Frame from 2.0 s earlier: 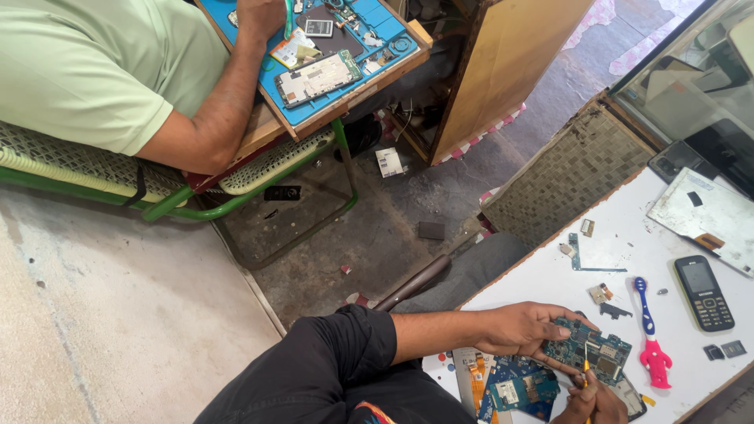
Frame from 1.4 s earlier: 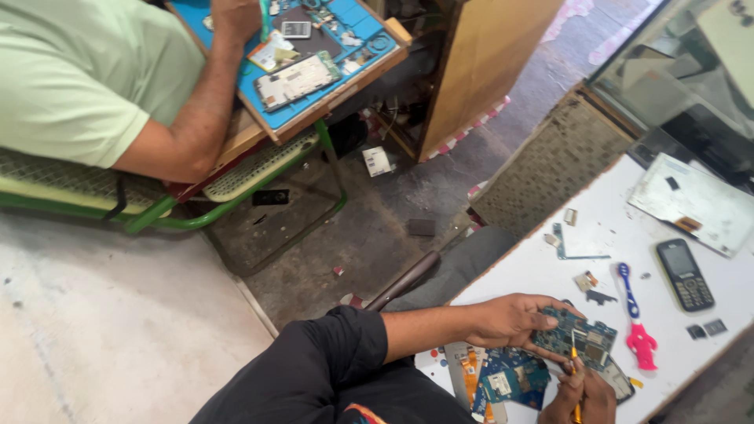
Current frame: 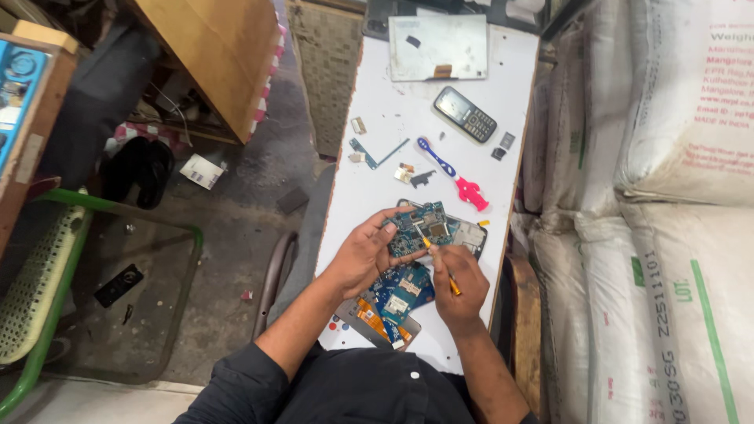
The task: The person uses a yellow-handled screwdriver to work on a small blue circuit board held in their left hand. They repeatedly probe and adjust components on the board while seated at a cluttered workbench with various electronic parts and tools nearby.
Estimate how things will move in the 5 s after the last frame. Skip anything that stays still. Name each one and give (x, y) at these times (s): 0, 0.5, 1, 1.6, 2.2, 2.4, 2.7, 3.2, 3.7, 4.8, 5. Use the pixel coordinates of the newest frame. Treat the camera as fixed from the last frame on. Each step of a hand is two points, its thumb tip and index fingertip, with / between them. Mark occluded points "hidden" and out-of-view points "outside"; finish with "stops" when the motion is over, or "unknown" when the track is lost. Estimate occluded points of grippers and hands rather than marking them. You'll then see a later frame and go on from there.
yellow-handled screwdriver: (438, 260) (439, 258) (444, 258) (439, 260) (446, 265) (444, 265) (457, 258) (454, 261) (456, 266) stops
left hand: (392, 223)/(412, 212) (393, 224)/(413, 212) (397, 226)/(414, 212) (399, 229)/(418, 214) (398, 232)/(416, 216) (398, 232)/(416, 216) (401, 233)/(417, 217) (405, 240)/(418, 221) (408, 242)/(421, 226) stops
right hand: (434, 258)/(433, 252) (436, 256)/(435, 248) (440, 256)/(438, 248) (439, 259)/(437, 248) (447, 261)/(445, 253) (439, 263)/(441, 255) (448, 256)/(453, 248) (449, 262)/(449, 249) (445, 263)/(448, 252) (454, 269)/(452, 253) (449, 270)/(448, 253)

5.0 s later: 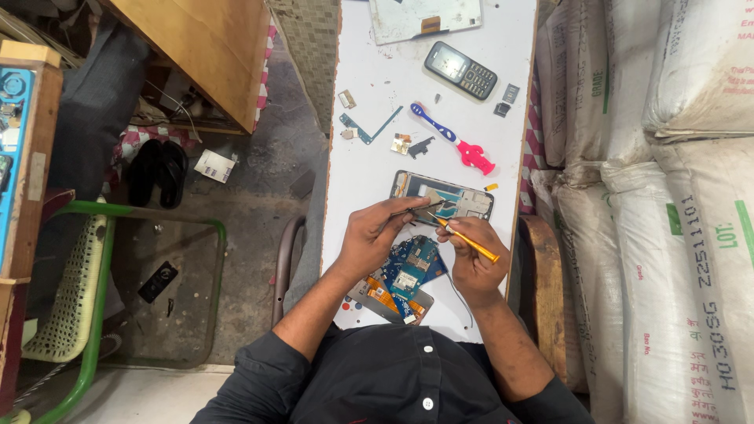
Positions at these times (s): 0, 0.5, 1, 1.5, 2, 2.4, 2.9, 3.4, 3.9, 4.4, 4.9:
small blue circuit board: (416, 212) (410, 212) (408, 210) (405, 208) (389, 212) (390, 217) (391, 218) (404, 212) (412, 211) stops
yellow-handled screwdriver: (463, 237) (451, 240) (447, 237) (446, 239) (446, 208) (438, 219) (454, 208) (444, 241) (452, 237) (455, 237) (457, 241)
left hand: (408, 216)/(422, 201) (401, 210)/(404, 186) (399, 209)/(403, 184) (405, 211)/(405, 189) (393, 214)/(394, 192) (394, 216)/(394, 199) (393, 216)/(399, 196) (400, 211)/(407, 195) (406, 212)/(411, 198) stops
right hand: (453, 241)/(451, 224) (441, 238)/(441, 225) (435, 236)/(438, 223) (440, 235)/(440, 226) (430, 188)/(423, 198) (415, 191)/(410, 193) (442, 188)/(432, 188) (442, 241)/(441, 229) (447, 232)/(442, 221) (453, 233)/(445, 224) (456, 232)/(445, 229)

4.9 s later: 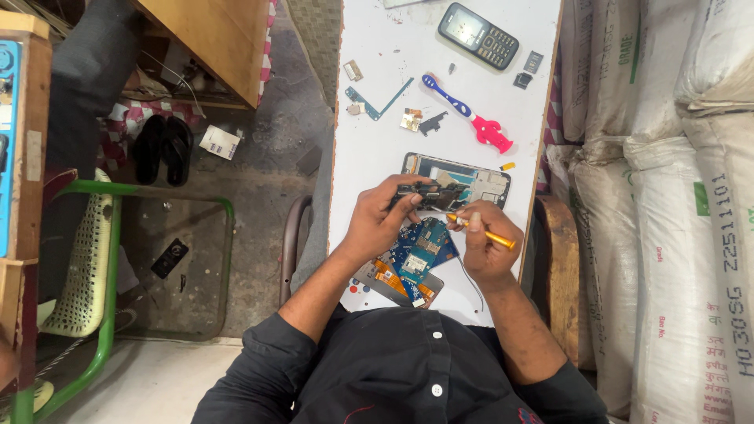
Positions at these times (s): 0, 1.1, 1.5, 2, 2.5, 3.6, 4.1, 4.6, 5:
yellow-handled screwdriver: (474, 227) (468, 228) (467, 229) (462, 234) (457, 227) (449, 230) stops
left hand: (419, 195)/(426, 181) (420, 199)/(413, 180) (419, 199)/(410, 183) (417, 197)/(407, 187) (407, 189)/(417, 168) (414, 199)/(432, 180) stops
right hand: (473, 217)/(461, 214) (464, 223)/(460, 211) (463, 225)/(460, 211) (454, 229)/(453, 216) (448, 228)/(448, 210) (441, 233)/(441, 214) stops

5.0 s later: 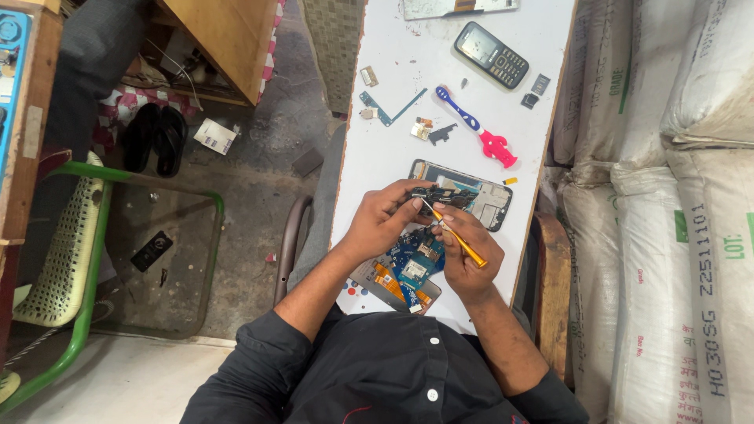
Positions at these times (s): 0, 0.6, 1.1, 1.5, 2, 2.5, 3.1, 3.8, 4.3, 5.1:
yellow-handled screwdriver: (454, 233) (457, 233) (475, 230) (487, 222) (492, 222) (477, 220) (483, 221) (478, 223) (475, 226) (471, 224)
left hand: (419, 201)/(433, 186) (419, 201)/(431, 191) (405, 186)/(419, 175) (403, 183)/(413, 155) (407, 188)/(419, 163) (415, 195)/(424, 166) (421, 199)/(432, 173) (418, 195)/(427, 167) (412, 192)/(421, 166) (410, 190)/(419, 166)
right hand: (445, 234)/(445, 220) (452, 235)/(451, 220) (469, 235)/(469, 216) (490, 220)/(482, 211) (493, 221)/(487, 207) (474, 222)/(470, 209) (487, 220)/(476, 211) (478, 222)/(472, 213) (472, 227)/(468, 213) (463, 224)/(463, 209)

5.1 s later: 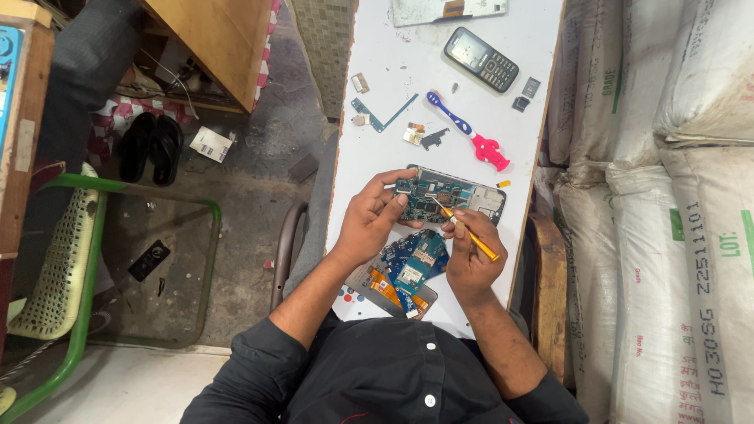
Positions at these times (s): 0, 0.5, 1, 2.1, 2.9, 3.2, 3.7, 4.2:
yellow-handled screwdriver: (465, 228) (456, 230) (450, 231) (442, 227) (447, 231) (459, 229) (471, 236) (470, 230)
right hand: (458, 229)/(457, 214) (445, 226)/(448, 213) (437, 227)/(440, 207) (430, 226)/(428, 208) (436, 227)/(435, 209) (451, 228)/(449, 203) (461, 228)/(456, 205) (459, 221)/(450, 200)

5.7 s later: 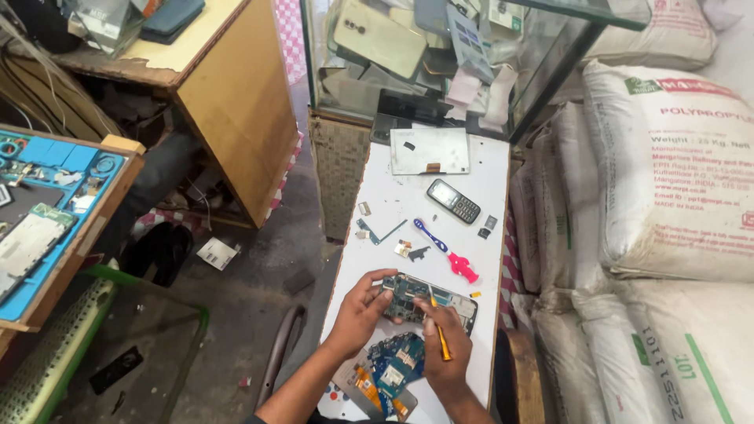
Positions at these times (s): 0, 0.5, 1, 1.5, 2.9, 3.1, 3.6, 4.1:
yellow-handled screwdriver: (438, 324) (435, 326) (437, 328) (441, 326) (423, 330) stops
left hand: (392, 292)/(398, 271) (392, 296)/(399, 275) (391, 295)/(395, 272) (394, 301)/(395, 269) (394, 306)/(396, 275) (394, 306)/(394, 276) (395, 306)/(394, 273) (401, 318)/(394, 270)
right hand: (430, 320)/(423, 302) (424, 326)/(418, 312) (428, 325)/(423, 316) (431, 325)/(426, 308) (418, 327)/(419, 317) stops

